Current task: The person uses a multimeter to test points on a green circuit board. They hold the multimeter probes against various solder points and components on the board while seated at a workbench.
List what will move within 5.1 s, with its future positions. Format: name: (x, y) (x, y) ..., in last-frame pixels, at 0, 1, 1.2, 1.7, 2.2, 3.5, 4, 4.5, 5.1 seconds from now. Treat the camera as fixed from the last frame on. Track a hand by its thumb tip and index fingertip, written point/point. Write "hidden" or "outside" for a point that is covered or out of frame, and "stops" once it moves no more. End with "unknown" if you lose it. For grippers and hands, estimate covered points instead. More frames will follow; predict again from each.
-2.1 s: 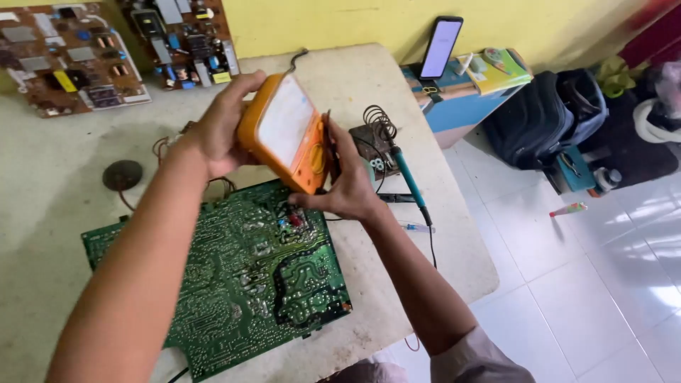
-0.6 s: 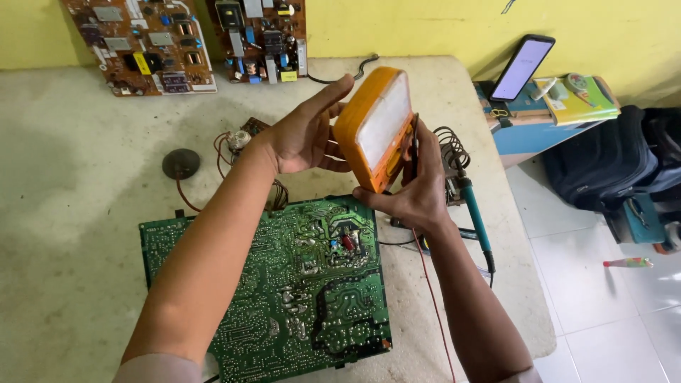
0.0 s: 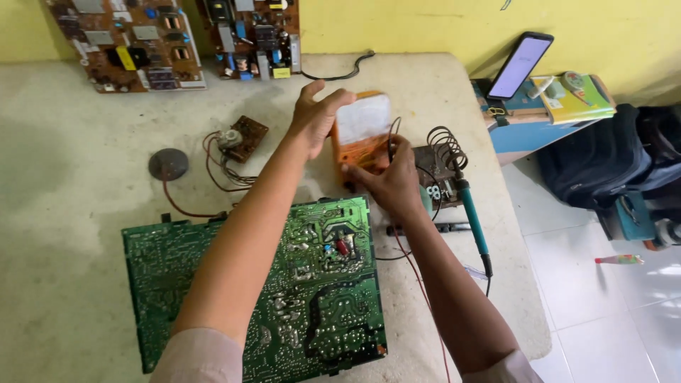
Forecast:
orange analog multimeter: (363, 138) (351, 156) stops
left hand: (352, 92)/(317, 85) outside outside outside outside outside outside outside outside
right hand: (343, 171)/(390, 139) outside outside outside outside outside outside outside outside

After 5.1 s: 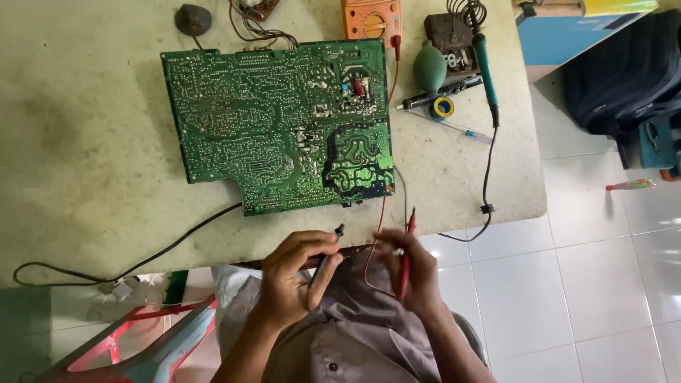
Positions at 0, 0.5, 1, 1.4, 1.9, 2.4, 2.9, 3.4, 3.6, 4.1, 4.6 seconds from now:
black test probe: (323, 266) (332, 224) (322, 221) (312, 215) (311, 211) (311, 209) (312, 210) (315, 209) (314, 211) (314, 211) (315, 188)
red test probe: (406, 255) (400, 219) (386, 219) (396, 203) (408, 182) (406, 184) (406, 182) (420, 190) (438, 192) (438, 189) (378, 192)
left hand: (340, 260)/(338, 250) (344, 230)/(344, 213) (338, 224)/(338, 216) (328, 211)/(323, 207) (327, 201)/(323, 196) (328, 202)/(325, 196) (329, 202)/(326, 196) (329, 205)/(326, 200) (331, 205)/(326, 200) (331, 203)/(326, 198) (328, 180)/(324, 169)
right hand: (385, 253)/(379, 235) (365, 227)/(369, 204) (354, 220)/(356, 208) (360, 196)/(368, 191) (382, 173)/(392, 165) (381, 172)/(390, 168) (382, 170)/(388, 164) (412, 177)/(409, 160) (434, 177)/(430, 157) (416, 171)/(428, 170) (359, 182)/(364, 176)

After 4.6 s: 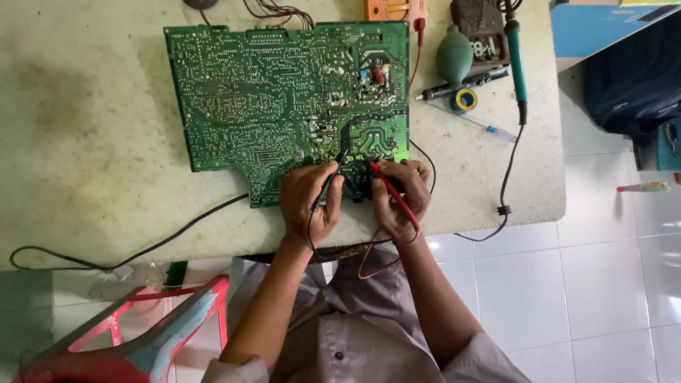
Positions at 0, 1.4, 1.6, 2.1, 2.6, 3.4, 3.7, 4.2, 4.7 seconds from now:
orange analog multimeter: (396, 9) (396, 9) (396, 9) (396, 9) (396, 9) (396, 9) (396, 9) outside outside
black test probe: (327, 186) (374, 202) (375, 204) (376, 204) (376, 205) (377, 206) (375, 211) stops
red test probe: (393, 193) (447, 196) (447, 198) (446, 195) (446, 194) (488, 173) (413, 51) (412, 41) (419, 36)
left hand: (340, 178)/(337, 166) (392, 192)/(390, 182) (393, 195)/(393, 184) (394, 194)/(394, 183) (392, 195)/(393, 187) stops
right hand: (372, 180)/(378, 175) (420, 183)/(429, 181) (420, 182)/(427, 181) (418, 181)/(426, 181) (418, 181)/(425, 180) (473, 129)/(455, 123) (407, 22)/(407, 7) (392, 14)/(401, 12) (396, 20)/(403, 13)

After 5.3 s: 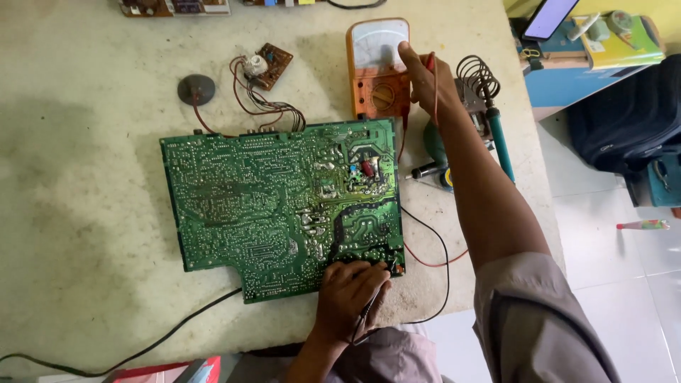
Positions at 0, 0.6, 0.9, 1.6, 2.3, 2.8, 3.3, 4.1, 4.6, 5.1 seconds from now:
orange analog multimeter: (380, 68) (395, 72) (407, 79) (416, 96) stops
red test probe: (431, 70) (438, 68) (452, 64) (503, 164) (464, 250) (446, 285) (438, 284) stops
right hand: (406, 46)/(407, 68) (405, 45)/(396, 70) (418, 50)/(414, 72) (480, 137)/(469, 122) (446, 219)/(441, 196) (414, 266)/(428, 264) (412, 265)/(418, 263) stops

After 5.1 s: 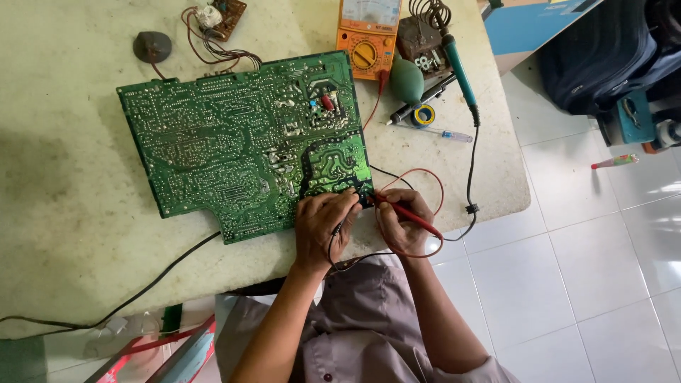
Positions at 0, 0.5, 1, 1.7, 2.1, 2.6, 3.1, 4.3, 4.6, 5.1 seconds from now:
left hand: (358, 206)/(358, 195) (358, 207)/(358, 199) (358, 207)/(358, 198) (358, 208)/(359, 199) (360, 208)/(359, 199) (360, 209)/(359, 200) (354, 209)/(352, 199) (347, 209)/(344, 201) stops

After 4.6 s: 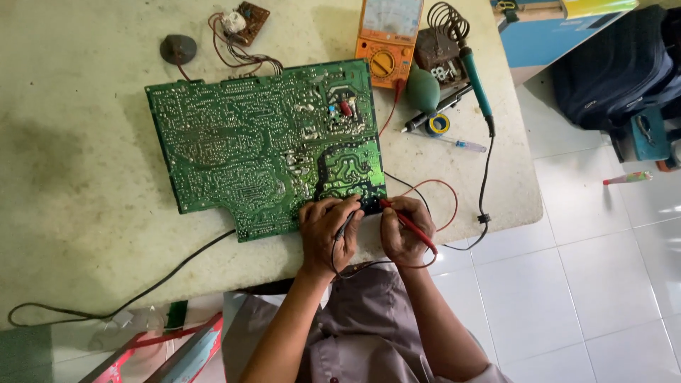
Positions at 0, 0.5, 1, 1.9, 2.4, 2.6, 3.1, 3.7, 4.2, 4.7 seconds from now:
red test probe: (410, 226) (410, 224) (411, 224) (410, 225) (412, 225) (425, 245) (418, 217) (419, 208) (438, 227) (415, 218)
right hand: (389, 208)/(392, 207) (387, 207)/(392, 207) (388, 206)/(391, 207) (388, 207)/(391, 207) (392, 210)/(393, 211) (399, 233)/(393, 221) (389, 207)/(387, 206) (382, 206)/(385, 209) (444, 199)/(423, 199) (389, 205)/(394, 201)

